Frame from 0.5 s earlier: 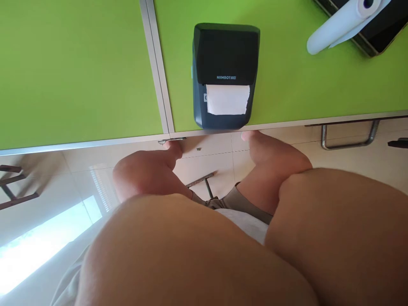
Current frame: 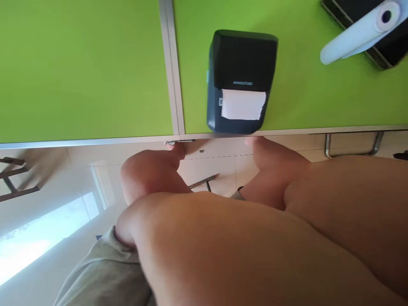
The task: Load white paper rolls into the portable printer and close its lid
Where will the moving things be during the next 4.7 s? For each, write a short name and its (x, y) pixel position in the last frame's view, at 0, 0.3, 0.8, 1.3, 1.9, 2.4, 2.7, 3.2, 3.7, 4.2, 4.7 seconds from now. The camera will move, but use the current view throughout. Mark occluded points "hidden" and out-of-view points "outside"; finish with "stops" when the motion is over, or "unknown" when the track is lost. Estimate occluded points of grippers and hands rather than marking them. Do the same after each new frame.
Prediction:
black portable printer: (241, 83) (241, 83) (241, 83) (235, 82) (248, 74) (251, 71) (253, 71) (252, 70) (257, 45) (261, 44) (254, 70)
white paper roll: (243, 105) (243, 105) (243, 105) (243, 105) (243, 105) (243, 105) (243, 105) (243, 105) (243, 105) (250, 77) outside

